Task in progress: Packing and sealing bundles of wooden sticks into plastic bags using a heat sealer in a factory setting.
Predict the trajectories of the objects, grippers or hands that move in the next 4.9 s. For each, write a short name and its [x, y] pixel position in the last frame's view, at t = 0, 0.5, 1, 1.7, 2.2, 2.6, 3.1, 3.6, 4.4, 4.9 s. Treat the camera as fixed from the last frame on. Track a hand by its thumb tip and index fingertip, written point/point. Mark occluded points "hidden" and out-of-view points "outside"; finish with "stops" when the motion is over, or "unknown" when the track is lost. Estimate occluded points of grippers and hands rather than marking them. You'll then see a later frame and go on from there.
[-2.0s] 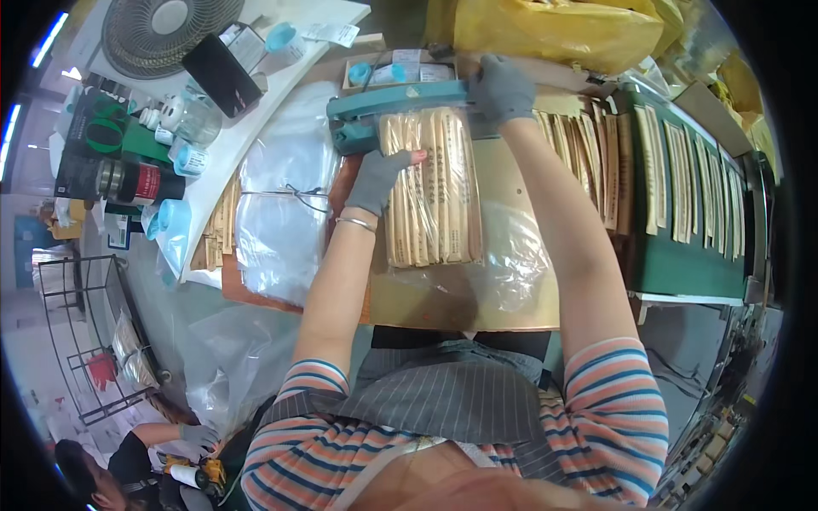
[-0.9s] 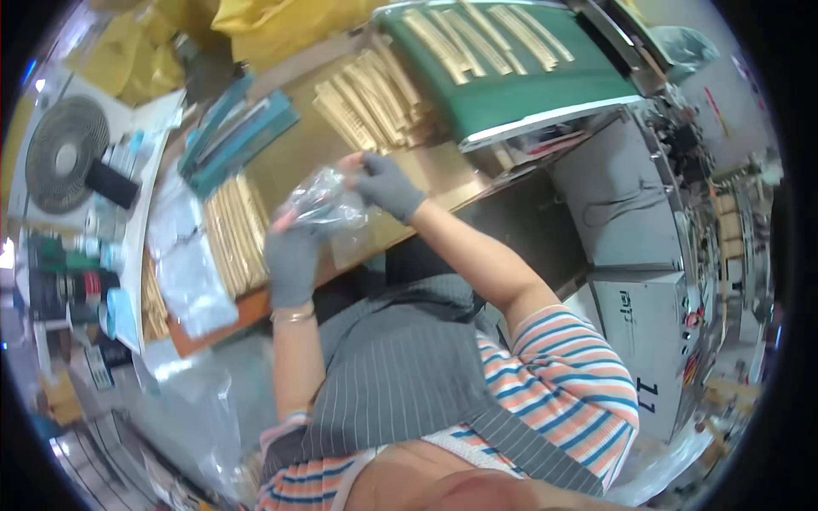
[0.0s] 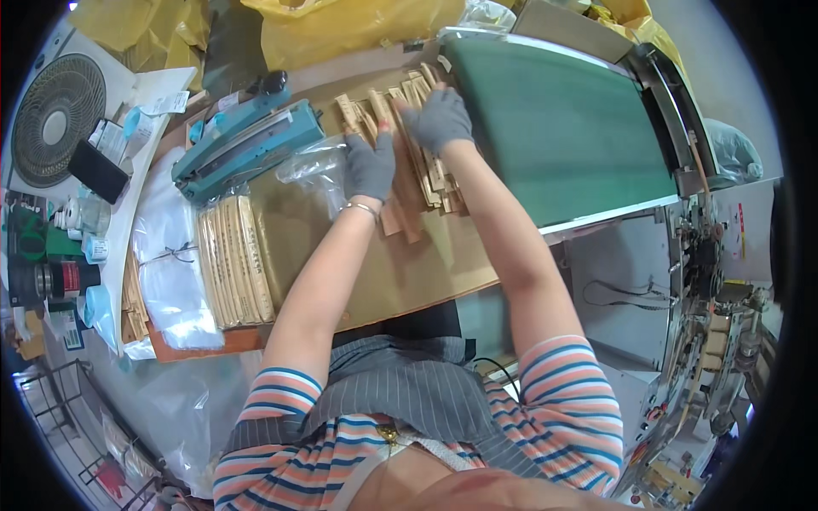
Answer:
teal heat sealer arm: [233, 129] [233, 129] [233, 129] [233, 129] [233, 129] [233, 129] [233, 129] [230, 136] [226, 145] [219, 125]
bundle of paper-wrapped sticks: [406, 151] [351, 203] [317, 268] [359, 363] [364, 371] [401, 354] [344, 223] [284, 308] [273, 213] [248, 223]
small clear plastic bag: [314, 172] [314, 172] [314, 172] [306, 198] [299, 221] [381, 250] [359, 155] [310, 223] [288, 210] [246, 221]
left hand: [381, 127]/[344, 135] [345, 174]/[321, 161] [349, 293]/[315, 220] [299, 294]/[331, 276] [303, 332]/[309, 323] [356, 291]/[341, 290] [274, 189]/[278, 186] [241, 265]/[231, 199] [260, 181]/[268, 177] [227, 182]/[248, 191]
right hand: [405, 104]/[443, 96] [353, 172]/[346, 163] [324, 315]/[316, 201] [320, 316]/[300, 301] [367, 303]/[325, 303] [409, 280]/[415, 269] [430, 137]/[430, 135] [318, 238]/[346, 214] [280, 92]/[291, 90] [265, 155]/[302, 128]

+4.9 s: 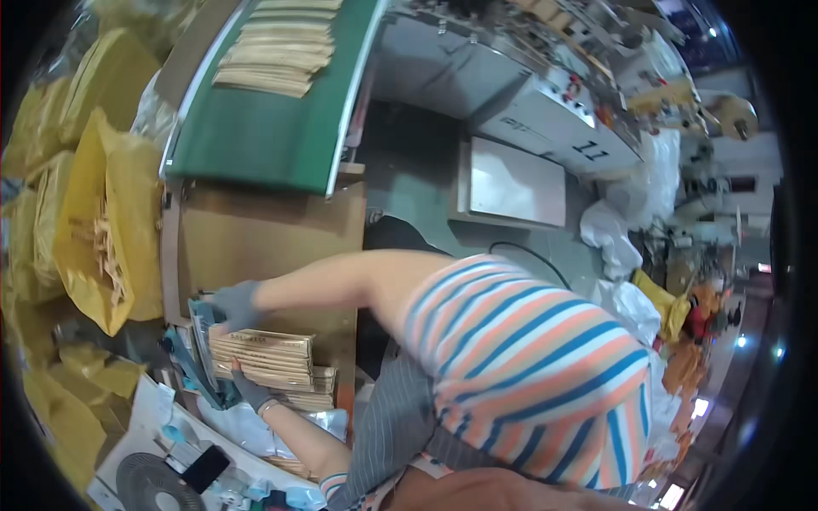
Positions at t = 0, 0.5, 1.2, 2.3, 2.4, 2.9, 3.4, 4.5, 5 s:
bundle of paper-wrapped sticks: [265, 356] [273, 326] stops
small clear plastic bag: [262, 356] [273, 326] stops
left hand: [229, 359]/[239, 346] [314, 323]/[314, 329] [388, 214]/[382, 224] [329, 242]/[328, 249] [322, 223]/[321, 229] [415, 148]/[405, 158] [413, 166]/[405, 175] [439, 198]/[427, 206] [339, 224]/[338, 233]
right hand: [226, 332]/[212, 297] [506, 128]/[501, 132] [423, 126]/[414, 131] [424, 150]/[419, 154] [461, 152]/[454, 156] [557, 124]/[552, 129] [551, 100]/[546, 105] [515, 123]/[513, 130] [527, 82]/[529, 78]

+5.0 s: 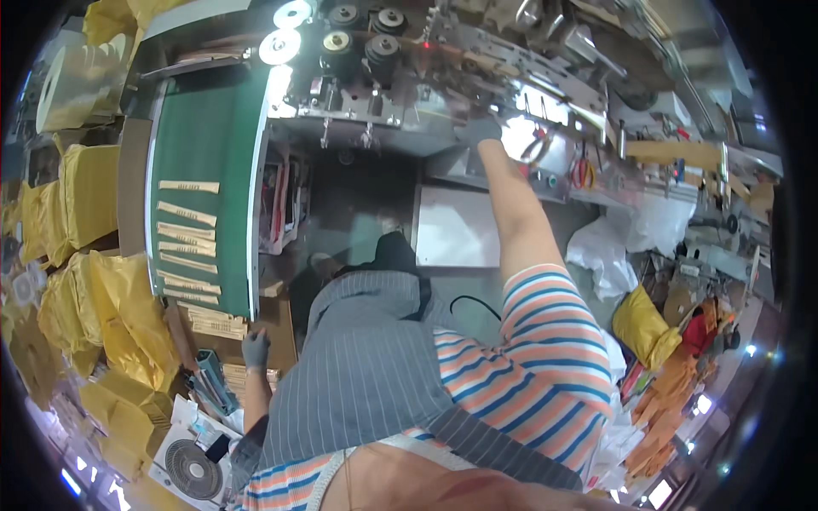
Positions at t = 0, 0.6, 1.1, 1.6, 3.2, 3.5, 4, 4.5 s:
bundle of paper-wrapped sticks: [211, 317] [211, 317] [211, 317] [211, 317] [321, 392] [326, 402] [320, 408] [309, 405]
left hand: [267, 325]/[269, 330] [310, 304]/[312, 306] [284, 299]/[282, 297] [296, 370]/[305, 373] [269, 395]/[261, 376] [300, 412]/[293, 385] [302, 433]/[301, 431] [286, 416]/[279, 424]
right hand: [467, 128]/[476, 114] [452, 117]/[456, 116] unknown

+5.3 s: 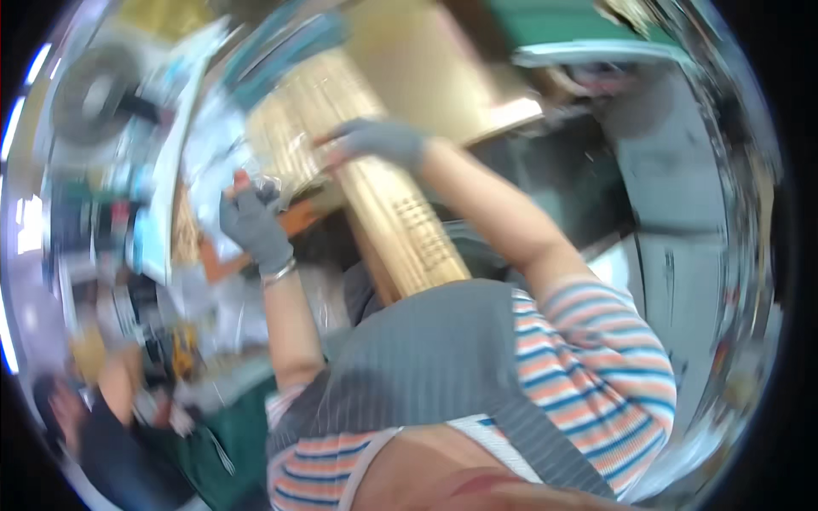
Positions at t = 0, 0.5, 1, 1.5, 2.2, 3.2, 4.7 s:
bundle of paper-wrapped sticks: [332, 92] [332, 92] [332, 92] [332, 92] [332, 92] [332, 92] [244, 319]
small clear plastic bag: [332, 92] [332, 92] [332, 92] [332, 92] [332, 92] [332, 92] [246, 315]
bundle of paper-wrapped sticks: [399, 227] [466, 212] [453, 198] [418, 51] [336, 121] [318, 99] [229, 314]
small clear plastic bag: [281, 172] [392, 107] [437, 161] [416, 40] [330, 112] [316, 97] [228, 316]
large clear plastic sack: [249, 319] [249, 319] [249, 319] [249, 319] [249, 319] [249, 319] [268, 361]
left hand: [241, 181]/[258, 185] [373, 79]/[370, 92] [442, 203]/[421, 213] [343, 9]/[342, 7] [311, 91]/[314, 92] [290, 84]/[283, 94] [295, 380]/[286, 382]
right hand: [343, 156]/[324, 150] [433, 118]/[402, 101] [465, 192]/[460, 180] outside outside [304, 15]/[320, 1] [241, 319]/[222, 299]

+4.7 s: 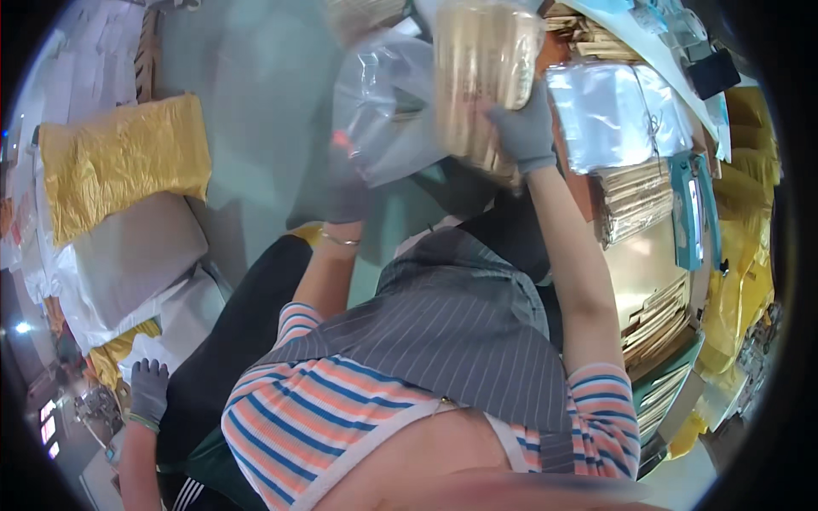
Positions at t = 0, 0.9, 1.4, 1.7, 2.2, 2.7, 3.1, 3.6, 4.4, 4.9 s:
bundle of paper-wrapped sticks: [486, 109] [405, 129] [385, 118] [404, 169] [446, 178] [535, 234] hidden hidden hidden hidden
small clear plastic bag: [486, 109] [403, 131] [386, 120] [415, 173] hidden hidden hidden hidden hidden hidden
bundle of paper-wrapped sticks: [483, 77] [404, 112] [382, 101] [406, 162] [443, 177] [535, 234] hidden hidden hidden hidden
small clear plastic bag: [483, 77] [399, 111] [377, 99] [411, 164] hidden hidden hidden hidden hidden hidden
large clear plastic sack: [387, 109] [404, 170] [376, 164] [374, 146] [434, 140] [501, 167] stops
bundle of paper-wrapped sticks: [658, 326] [658, 326] [658, 326] [658, 326] [658, 326] [651, 303] [649, 294] [691, 321] [611, 333] [574, 317]
left hand: [360, 150]/[353, 135] [362, 151]/[349, 145] [300, 146]/[319, 160] [296, 127]/[305, 127] [285, 93]/[284, 79] [597, 167]/[605, 143] [672, 272]/[662, 268] [661, 329]/[695, 296] [630, 334]/[636, 325] [549, 85]/[536, 78]
right hand: [487, 104]/[507, 72] [444, 146]/[455, 103] [429, 135]/[430, 99] [439, 168]/[435, 147] [517, 80]/[518, 57] [671, 307]/[677, 328] [673, 297]/[658, 312] [674, 331]/[690, 315] [664, 322]/[671, 285] [635, 285]/[633, 265]

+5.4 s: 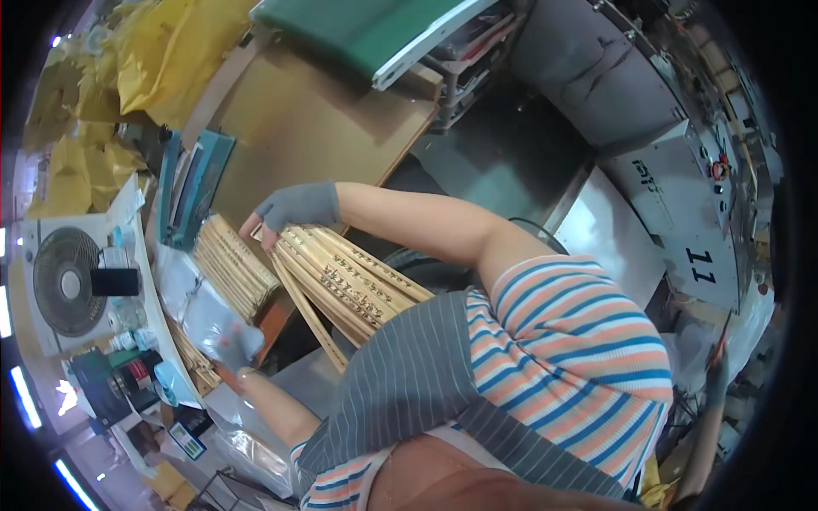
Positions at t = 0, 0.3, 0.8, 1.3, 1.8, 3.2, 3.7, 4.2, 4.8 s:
teal heat sealer arm: [169, 185] [169, 185] [169, 185] [169, 185] [169, 185] [169, 185] [169, 185] [169, 185] [197, 176]
bundle of paper-wrapped sticks: [343, 287] [376, 263] [386, 244] [382, 246] [266, 219] [276, 183] [271, 216] [259, 231] [264, 191]
small clear plastic bag: [207, 313] [216, 312] [284, 205] [300, 180] [264, 210] [278, 172] [272, 196] [265, 213] [269, 189]
left hand: [224, 325]/[221, 336] [204, 322]/[206, 328] [228, 204]/[257, 199] [327, 229]/[331, 251] [219, 227]/[213, 212] [252, 210]/[247, 203] [228, 220]/[232, 211] [227, 206]/[219, 188] [229, 185]/[234, 186]
right hand: [268, 246]/[246, 241] [298, 219]/[269, 217] [326, 186]/[312, 192] [329, 171]/[304, 192] [274, 169]/[270, 163] [302, 195]/[279, 163] [237, 172]/[241, 165] [194, 163]/[214, 158] [201, 120]/[208, 111]

